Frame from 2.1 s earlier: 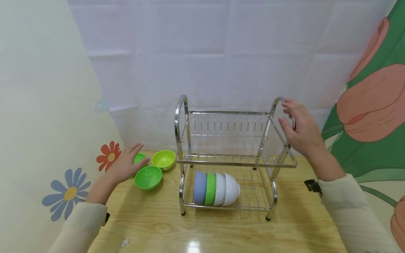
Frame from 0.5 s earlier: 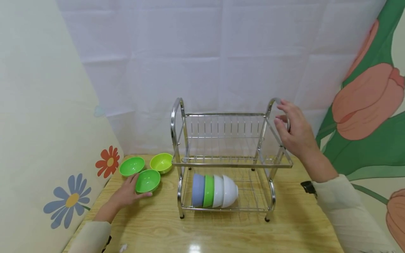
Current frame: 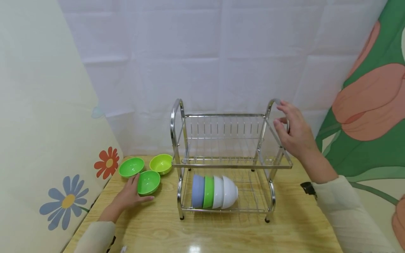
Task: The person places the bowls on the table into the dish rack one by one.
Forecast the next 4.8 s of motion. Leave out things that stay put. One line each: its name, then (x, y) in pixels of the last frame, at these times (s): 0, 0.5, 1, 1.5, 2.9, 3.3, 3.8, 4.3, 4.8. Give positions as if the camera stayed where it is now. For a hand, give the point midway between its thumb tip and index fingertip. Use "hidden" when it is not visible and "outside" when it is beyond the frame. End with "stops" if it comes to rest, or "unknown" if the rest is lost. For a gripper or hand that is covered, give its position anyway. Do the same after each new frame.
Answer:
green bowl: (148, 183) (149, 182) (148, 183) (145, 183) (148, 182) (154, 186) (166, 192) (180, 194) (194, 196)
left hand: (146, 187) (146, 185) (145, 186) (143, 185) (145, 184) (153, 187) (164, 195) (179, 195) (192, 198)
right hand: (280, 113) (280, 114) (280, 114) (281, 114) (282, 113) (281, 113) (283, 117) (285, 142) (253, 187)

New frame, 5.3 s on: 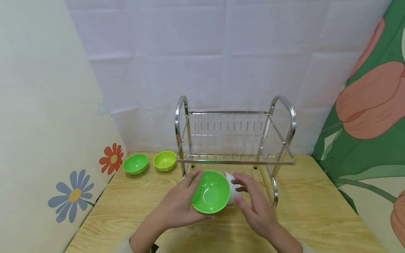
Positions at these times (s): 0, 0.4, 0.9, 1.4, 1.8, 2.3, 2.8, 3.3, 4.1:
green bowl: (211, 192) (217, 192) (221, 193) (225, 191) (229, 191) (243, 188) (254, 185) (256, 184) (247, 185)
left hand: (210, 196) (216, 196) (220, 196) (224, 195) (225, 194) (216, 190) (199, 166) (192, 136) (187, 111)
right hand: (237, 187) (234, 183) (233, 182) (235, 179) (240, 177) (253, 174) (263, 171) (261, 172) (247, 174)

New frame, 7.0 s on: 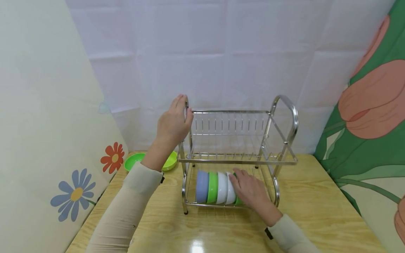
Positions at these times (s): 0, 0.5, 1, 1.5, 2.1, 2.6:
right hand: (233, 174) (235, 173) (239, 173) (243, 180) (283, 124) unknown

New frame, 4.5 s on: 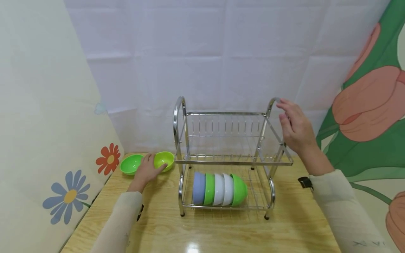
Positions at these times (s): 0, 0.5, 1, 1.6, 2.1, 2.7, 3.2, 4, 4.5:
yellow-green bowl: (164, 161) (164, 160) (163, 160) (165, 160) (166, 160) (166, 159) (163, 158) (159, 161) (157, 169)
left hand: (161, 160) (162, 162) (161, 163) (161, 163) (164, 163) (162, 161) (160, 160) (157, 163) (155, 171)

